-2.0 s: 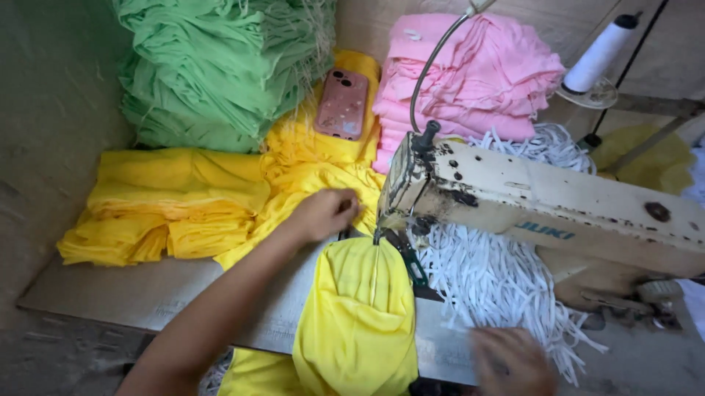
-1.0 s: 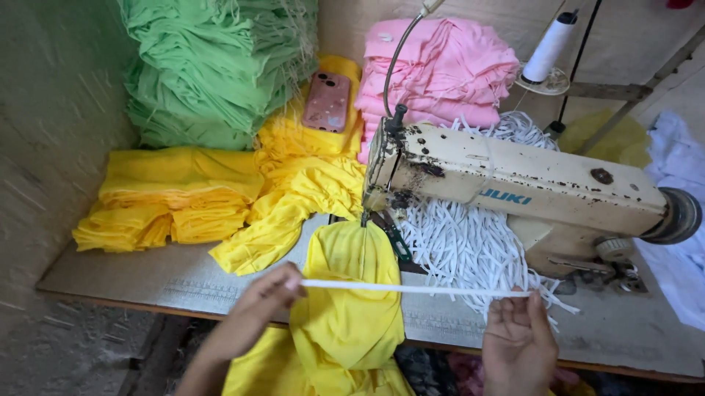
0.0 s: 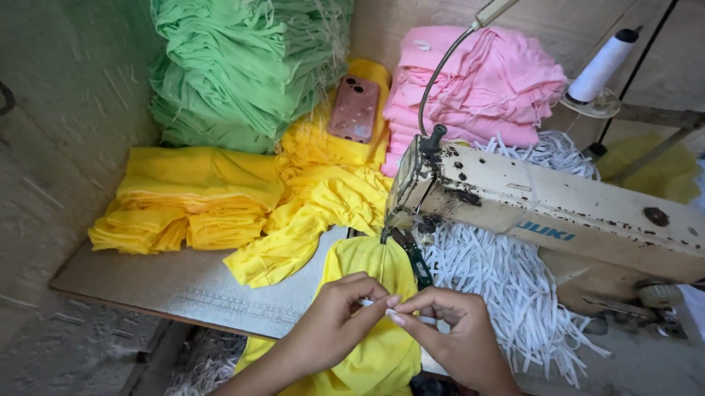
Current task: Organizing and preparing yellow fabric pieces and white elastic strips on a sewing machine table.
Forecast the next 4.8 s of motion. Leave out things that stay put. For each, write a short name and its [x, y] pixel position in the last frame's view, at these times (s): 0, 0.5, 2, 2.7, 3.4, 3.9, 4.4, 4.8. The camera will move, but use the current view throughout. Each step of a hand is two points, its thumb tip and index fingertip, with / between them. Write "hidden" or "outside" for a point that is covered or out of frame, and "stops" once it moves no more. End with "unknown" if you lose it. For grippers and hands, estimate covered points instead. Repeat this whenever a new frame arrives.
white elastic strip: [392, 312] [391, 295] [389, 304] [385, 301] [375, 282] [377, 274] [387, 270] [397, 273]
yellow fabric piece: [369, 319] [369, 319] [369, 319] [369, 319] [362, 305] [364, 302] [366, 303] [375, 307]
left hand: [392, 299]/[394, 313] [392, 288]/[390, 300] [378, 257]/[372, 262] [379, 256]/[385, 252] [379, 250]/[378, 247] [368, 240]/[376, 238] [383, 239]/[379, 238] [419, 280]/[392, 235]
right hand: [394, 315]/[393, 314] [400, 301]/[399, 294] [390, 261]/[386, 264] [388, 259]/[385, 254] [412, 278]/[391, 250] [413, 271]/[391, 240] [414, 268]/[405, 241] [575, 320]/[583, 289]

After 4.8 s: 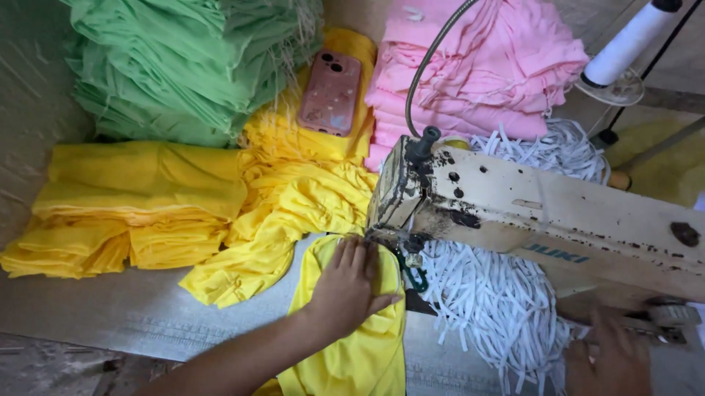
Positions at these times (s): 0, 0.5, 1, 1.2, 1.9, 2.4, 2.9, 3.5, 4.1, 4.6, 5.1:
white elastic strip: [378, 290] [392, 292] [394, 301] [393, 295] [391, 291] [348, 280] [338, 279] [329, 278] [337, 274] stops
yellow fabric piece: [352, 328] [356, 328] [354, 334] [355, 328] [350, 327] [305, 308] [296, 303] [288, 309] [310, 310] [303, 314] [301, 338]
green thread snips: [414, 275] [414, 275] [414, 275] [414, 275] [414, 275] [414, 275] [414, 275] [412, 256] [388, 256] [422, 272] [427, 282]
left hand: [403, 299]/[373, 244] [400, 307]/[375, 245] [404, 330]/[376, 257] [404, 315]/[376, 246] [401, 307]/[379, 241] [332, 296]/[375, 259] [319, 275]/[366, 262] [340, 241]/[347, 240] [365, 200]/[363, 197] [356, 213]/[353, 210] [294, 393]/[291, 352]
right hand: [577, 341]/[587, 304] [560, 344]/[571, 315] [565, 342]/[598, 312] [559, 341]/[604, 310] [554, 339]/[599, 307] [552, 346]/[600, 315] [568, 352]/[601, 326] [414, 267]/[415, 280] [392, 300]/[393, 254] [411, 283]/[414, 238] [321, 299]/[328, 293]

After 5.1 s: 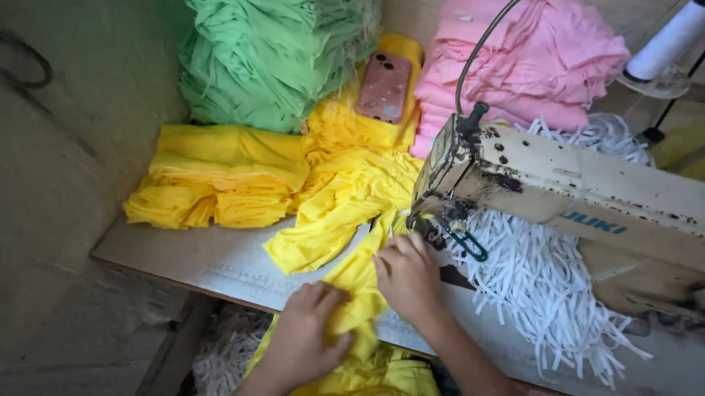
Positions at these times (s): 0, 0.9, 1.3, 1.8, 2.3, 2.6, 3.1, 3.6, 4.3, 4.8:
white elastic strip: [388, 244] [397, 245] [408, 283] [397, 289] hidden hidden hidden hidden hidden [398, 300]
yellow fabric piece: [355, 288] [322, 270] [342, 282] [330, 288] [324, 267] [341, 254] [330, 249] [325, 238] [339, 250] [334, 281]
left hand: [348, 332]/[346, 298] [386, 275]/[362, 274] [409, 360]/[399, 351] [380, 379]/[375, 351] [379, 344]/[387, 321] [349, 351]/[402, 318] [369, 310]/[409, 272] [399, 275]/[401, 228] [388, 348]/[382, 307] [391, 395]/[386, 344]
right hand: [373, 258]/[378, 255] [368, 360]/[378, 349] [434, 371]/[439, 365] [402, 371]/[405, 382] [391, 373]/[391, 362] [388, 362]/[395, 370] [401, 330]/[400, 311] [406, 272]/[406, 253] [382, 379]/[392, 355] [413, 371]/[406, 366]

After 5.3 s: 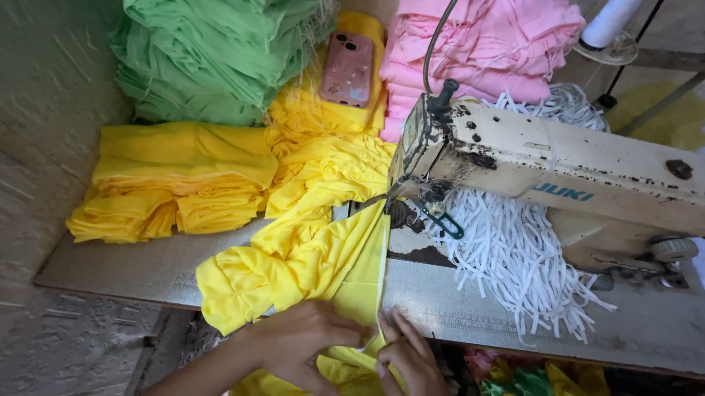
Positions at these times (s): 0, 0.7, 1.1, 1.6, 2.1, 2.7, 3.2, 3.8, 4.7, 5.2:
yellow fabric piece: [308, 273] [311, 244] [302, 226] [295, 220] [324, 248] [304, 243] [318, 264] [319, 251] [306, 225] [295, 214]
left hand: outside/[354, 352] [353, 333]/[389, 288] [370, 280]/[387, 242] [391, 254]/[368, 220] [385, 239]/[357, 248] [369, 364]/[353, 311] [337, 371]/[355, 310] [320, 366]/[379, 308] [351, 300]/[376, 243] [368, 261]/[375, 216]
right hand: [382, 361]/[386, 372] [383, 344]/[385, 344] [382, 300]/[380, 276] [383, 255]/[380, 228] [387, 310]/[386, 313] [355, 327]/[358, 321] [388, 381]/[378, 386] [369, 362]/[365, 360] [382, 290]/[379, 278] [370, 254]/[370, 231]

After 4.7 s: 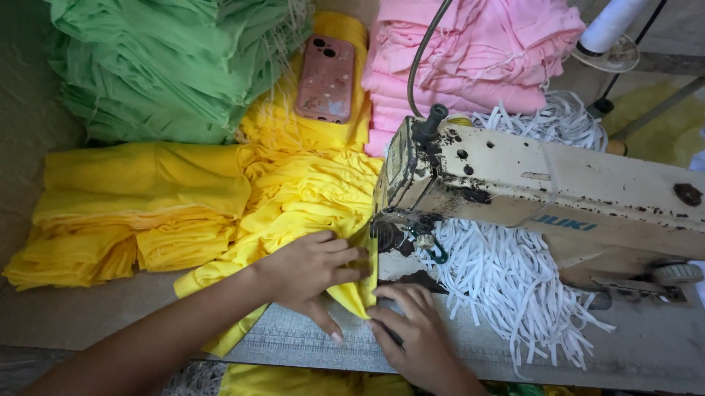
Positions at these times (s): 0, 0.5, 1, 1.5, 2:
yellow fabric piece: [286, 253] [274, 241] [269, 270] stops
yellow fabric piece: [286, 382] [286, 382] [286, 382] outside outside
left hand: [336, 342]/[364, 271] [354, 297]/[362, 240] [313, 293]/[290, 280] [222, 365]/[224, 380] [217, 392]/outside
right hand: [371, 325]/[367, 311] [357, 283]/[357, 256] [330, 285]/[349, 242] outside outside

